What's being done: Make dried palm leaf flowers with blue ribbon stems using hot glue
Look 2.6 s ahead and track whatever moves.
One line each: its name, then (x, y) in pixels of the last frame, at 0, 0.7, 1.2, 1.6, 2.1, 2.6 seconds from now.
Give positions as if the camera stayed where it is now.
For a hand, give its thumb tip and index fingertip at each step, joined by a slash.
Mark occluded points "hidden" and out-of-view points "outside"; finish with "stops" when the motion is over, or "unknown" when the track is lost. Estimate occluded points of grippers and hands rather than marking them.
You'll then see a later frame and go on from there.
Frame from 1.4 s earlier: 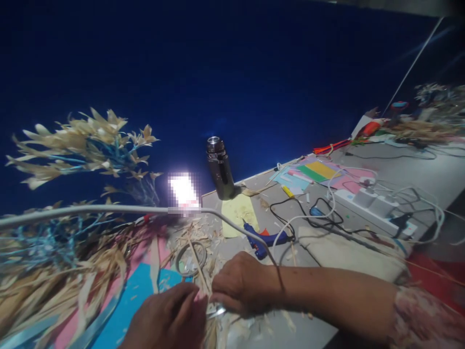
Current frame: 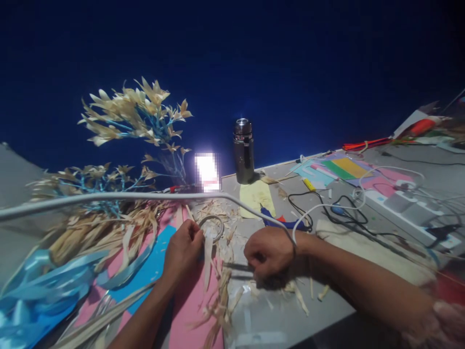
black-handled scissors: (247, 269) (235, 246) (232, 257) (220, 248) (221, 234) (228, 236)
dried palm leaf piece: (208, 264) (215, 246) (221, 233) (210, 226) (205, 218) (209, 227)
left hand: (201, 231)/(199, 236) (212, 246)/(211, 258) (229, 238)/(233, 232) (219, 230)/(222, 226) (208, 225)/(201, 226) (207, 225)/(208, 227)
right hand: (257, 280)/(263, 271) (236, 242)/(240, 242) (229, 241)/(230, 248) (225, 264)/(222, 273) (228, 249)/(228, 247) (231, 256)/(243, 250)

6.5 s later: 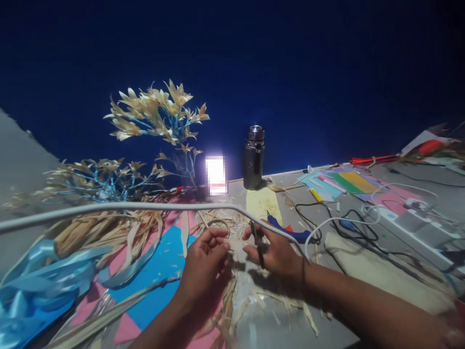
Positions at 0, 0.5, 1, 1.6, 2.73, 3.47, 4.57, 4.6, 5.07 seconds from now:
black-handled scissors: (256, 239) (256, 226) (256, 229) (258, 229) (238, 255) (239, 260) stops
dried palm leaf piece: (235, 246) (238, 247) (240, 257) (240, 257) (221, 241) (216, 237) (216, 244) stops
left hand: (234, 243)/(226, 237) (228, 235)/(235, 243) (244, 254)/(237, 262) (237, 252)/(235, 263) (225, 240)/(220, 241) (225, 243)/(220, 248) (226, 258)/(223, 248) (225, 257)/(222, 248) (228, 252)/(224, 246)
right hand: (244, 248)/(245, 241) (240, 253)/(247, 243) (239, 263)/(246, 249) (240, 258)/(244, 250) (230, 273)/(238, 273) (231, 289)/(247, 286) (234, 288)/(251, 288) (235, 288)/(252, 288) (239, 284)/(253, 289)

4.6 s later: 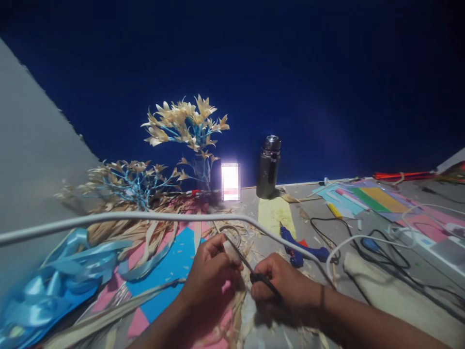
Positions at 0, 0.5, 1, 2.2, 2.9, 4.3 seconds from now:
black-handled scissors: (251, 271) (252, 269) (256, 255) (256, 266) (256, 275) (253, 270)
left hand: (239, 264)/(236, 254) (242, 259)/(238, 252) (242, 267)/(238, 261) (225, 252)/(228, 235) (228, 255)/(230, 233) (229, 247)/(224, 248)
right hand: (247, 298)/(264, 300) (251, 294)/(265, 302) (249, 270)/(257, 288) (258, 290)/(267, 302) (257, 302)/(271, 310) (249, 302)/(268, 300)

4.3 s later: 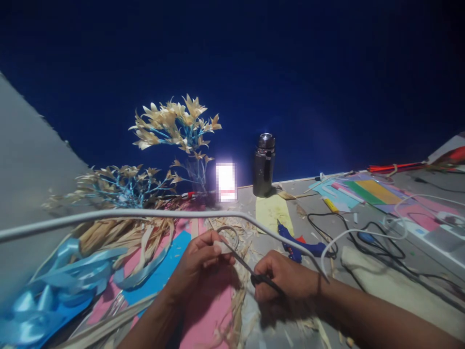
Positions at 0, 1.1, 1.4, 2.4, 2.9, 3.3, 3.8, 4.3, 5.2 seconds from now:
black-handled scissors: (251, 271) (266, 237) (268, 238) (251, 269) (255, 254) (264, 239) (271, 236) (275, 232) (252, 269)
dried palm leaf piece: (221, 246) (240, 257) (249, 262) (229, 252) (234, 261) (247, 270) (253, 263) (253, 255) (230, 255)
left hand: (225, 250)/(220, 251) (237, 253)/(232, 256) (250, 261)/(242, 270) (239, 258)/(228, 262) (239, 266)/(234, 268) (248, 285)/(242, 279) (254, 265)/(245, 272) (245, 252)/(247, 257) (231, 251)/(225, 257)
right hand: (247, 305)/(267, 301) (249, 272)/(249, 258) (250, 266)/(256, 254) (250, 298)/(267, 304) (248, 283)/(256, 283) (250, 271)/(252, 257) (252, 257)/(258, 250) (254, 252)/(259, 246) (250, 297)/(268, 306)

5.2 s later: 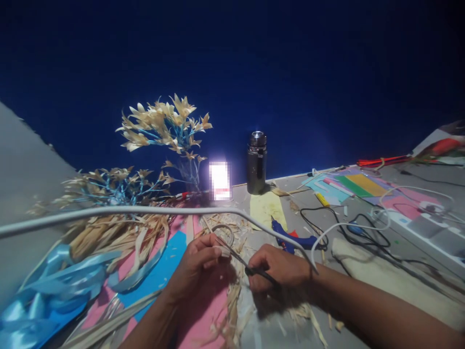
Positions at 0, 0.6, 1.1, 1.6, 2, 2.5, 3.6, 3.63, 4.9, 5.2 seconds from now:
black-handled scissors: (246, 265) (246, 264) (245, 261) (264, 232) (261, 229) (243, 257) (256, 232) (257, 231) (242, 264) (241, 265)
dried palm leaf piece: (224, 252) (223, 249) (222, 246) (245, 255) (247, 259) (230, 245) (241, 258) (241, 259) (233, 250) (233, 251)
left hand: (224, 248)/(218, 255) (225, 246)/(217, 254) (225, 244)/(218, 252) (244, 255)/(240, 259) (249, 261)/(240, 268) (234, 242)/(227, 249) (242, 258)/(234, 261) (243, 259)/(236, 262) (235, 246)/(228, 247) (235, 247)/(228, 253)
right hand: (243, 291)/(261, 299) (245, 287)/(260, 295) (244, 287)/(260, 294) (244, 252)/(249, 247) (245, 253)/(249, 246) (234, 275)/(247, 289) (241, 259)/(246, 254) (241, 258)/(246, 253) (234, 281)/(243, 298) (230, 287)/(242, 299)

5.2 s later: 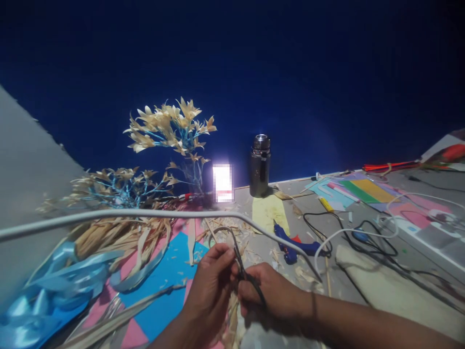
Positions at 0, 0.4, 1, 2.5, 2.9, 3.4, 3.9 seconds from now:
black-handled scissors: (243, 269) (242, 269) (242, 268) (266, 235) stops
dried palm leaf piece: (235, 255) (234, 254) (233, 253) (248, 264) stops
left hand: (237, 251)/(230, 256) (236, 249)/(230, 254) (235, 249)/(228, 252) (249, 268)/(238, 276) (252, 263)/(243, 271) (253, 259)/(246, 268) (254, 263)/(245, 269)
right hand: (231, 291)/(242, 305) (230, 292)/(246, 307) (230, 289)/(247, 304) (247, 255)/(253, 251) (247, 256)/(253, 252) (247, 255)/(252, 251) (247, 258)/(251, 255)

